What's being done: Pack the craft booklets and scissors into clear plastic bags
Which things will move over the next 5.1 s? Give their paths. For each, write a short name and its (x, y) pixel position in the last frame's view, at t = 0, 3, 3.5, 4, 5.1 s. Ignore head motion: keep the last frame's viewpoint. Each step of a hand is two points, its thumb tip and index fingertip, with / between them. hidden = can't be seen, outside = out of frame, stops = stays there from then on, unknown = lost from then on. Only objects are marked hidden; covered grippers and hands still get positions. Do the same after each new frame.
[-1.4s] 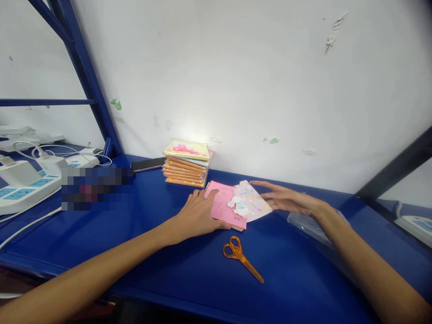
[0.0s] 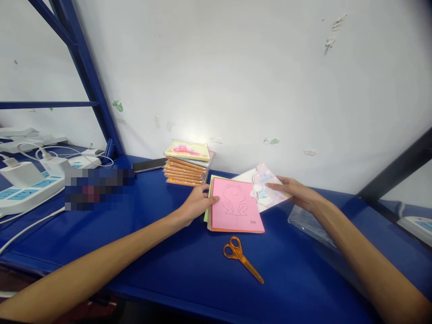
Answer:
pink-topped stack of craft sheets: (234, 205) (233, 220) stops
yellow-topped stack of craft sheets: (188, 150) (239, 194) (236, 182) (238, 185) (238, 185)
yellow booklet cover with rabbit: (191, 148) (251, 195) (247, 183) (248, 187) (250, 186)
pink scissors: (185, 149) (255, 193) (251, 181) (253, 186) hidden
clear plastic bag: (189, 149) (270, 195) (297, 187) (286, 201) (286, 201)
left hand: (221, 196)/(221, 191) (223, 196)/(230, 198) (218, 186)/(225, 179) (221, 188)/(227, 184) (222, 191)/(229, 188)
right hand: (265, 185)/(262, 182) (273, 176)/(267, 169) (303, 171)/(302, 167) (285, 161)/(279, 182) (260, 185)/(256, 191)

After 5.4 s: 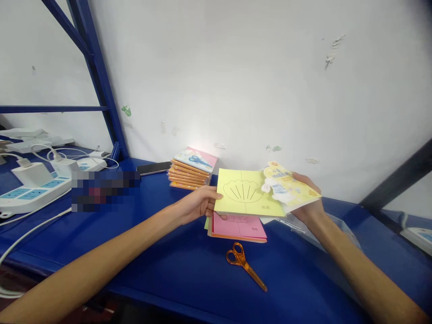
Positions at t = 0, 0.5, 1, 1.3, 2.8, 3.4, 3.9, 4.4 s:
yellow-topped stack of craft sheets: (244, 193) (166, 220) (168, 223) stops
yellow booklet cover with rabbit: (289, 188) (296, 228) (304, 275) stops
left hand: (227, 198)/(235, 197) (144, 216)/(151, 216) (156, 204)/(153, 214) (153, 198)/(151, 208) (145, 199)/(146, 214) stops

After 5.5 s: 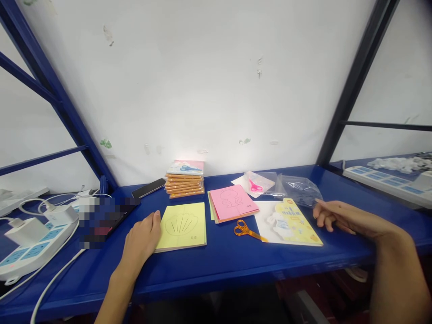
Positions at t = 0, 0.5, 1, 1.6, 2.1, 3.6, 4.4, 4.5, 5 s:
yellow-topped stack of craft sheets: (182, 226) (182, 226) (182, 226) (182, 226) (182, 226) (182, 226) (182, 229) (182, 229) (183, 236)
yellow booklet cover with rabbit: (286, 221) (286, 221) (283, 224) (276, 226) (272, 225) (286, 248) (260, 258) (260, 256) (255, 240)
left hand: (158, 214)/(161, 226) (158, 214)/(161, 226) (159, 215)/(161, 228) (159, 214)/(161, 225) (159, 214)/(161, 222) (181, 219)/(178, 212) (188, 225)/(186, 212) (188, 225)/(186, 211) (189, 220)/(185, 219)
right hand: (316, 203)/(313, 218) (315, 202)/(312, 218) (289, 202)/(304, 223) (281, 208)/(298, 222) (277, 205)/(275, 201) (280, 193)/(286, 202) (254, 208)/(260, 217) (254, 208)/(259, 217) (251, 199)/(257, 207)

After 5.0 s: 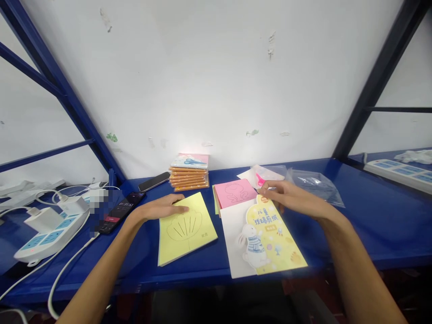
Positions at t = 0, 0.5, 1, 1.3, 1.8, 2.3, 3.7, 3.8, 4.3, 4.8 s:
yellow-topped stack of craft sheets: (186, 229) (196, 233) (194, 232) (203, 228) (211, 217) (201, 218) (207, 220) (206, 221) (205, 220) (203, 216)
yellow booklet cover with rabbit: (261, 237) (257, 238) (258, 228) (244, 227) (219, 219) (215, 221) (222, 223) (223, 223) (220, 219) (217, 214)
left hand: (192, 213)/(188, 212) (196, 214)/(198, 210) (193, 214)/(193, 211) (203, 208)/(207, 200) (200, 209)/(204, 202) (179, 202)/(181, 197) (215, 222)/(206, 211) (216, 225)/(209, 210) (214, 224)/(207, 206) (210, 220)/(201, 202)
right hand: (258, 193)/(264, 202) (251, 187)/(260, 199) (254, 181)/(259, 192) (238, 179)/(241, 190) (211, 218)/(205, 207) (211, 221)/(206, 206) (225, 186)/(221, 201) (224, 185)/(219, 200) (298, 176)/(304, 183) (293, 185)/(298, 193)

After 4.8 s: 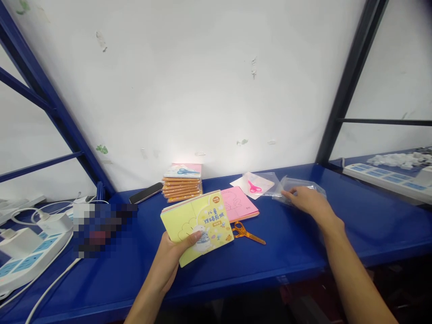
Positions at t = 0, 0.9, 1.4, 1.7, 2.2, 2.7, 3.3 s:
yellow-topped stack of craft sheets: (197, 227) (178, 220) (183, 222) (196, 226) (180, 221) (179, 220) (176, 219)
yellow booklet cover with rabbit: (211, 224) (193, 213) (198, 215) (213, 219) (196, 212) (192, 210) (192, 212)
clear plastic bag: (269, 184) (267, 186) (246, 189) (234, 200) (233, 174) (217, 184) (228, 195)
left hand: (204, 230)/(195, 212) (184, 223)/(175, 208) (184, 226)/(175, 211) (194, 228)/(185, 214) (183, 223)/(174, 208) (177, 223)/(174, 211) (181, 223)/(167, 203)
right hand: (283, 191)/(288, 198) (276, 169)/(280, 173) (264, 177)/(267, 179) (255, 205)/(256, 205) (315, 169)/(320, 181) (284, 169)/(286, 181) (257, 189)/(247, 180)

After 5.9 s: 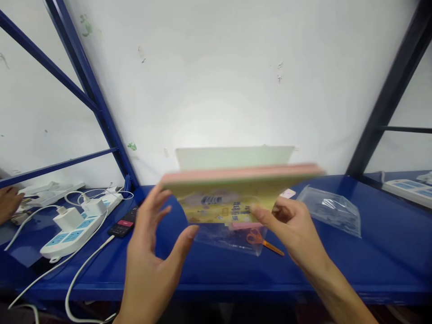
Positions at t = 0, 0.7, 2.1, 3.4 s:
yellow-topped stack of craft sheets: (236, 187) (221, 230) (207, 229) (205, 230)
yellow booklet cover with rabbit: (226, 207) (219, 244) (209, 242) (206, 242)
pink scissors: hidden hidden (274, 204) (265, 203)
clear plastic bag: (226, 221) (221, 233) (208, 232) (206, 231)
left hand: (193, 223)/(164, 189) (201, 219)/(202, 205) (188, 210)/(191, 213) (190, 212)/(189, 213)
right hand: (250, 208)/(245, 210) (243, 209)/(233, 200) (274, 213)/(280, 209) (262, 211)/(263, 204)

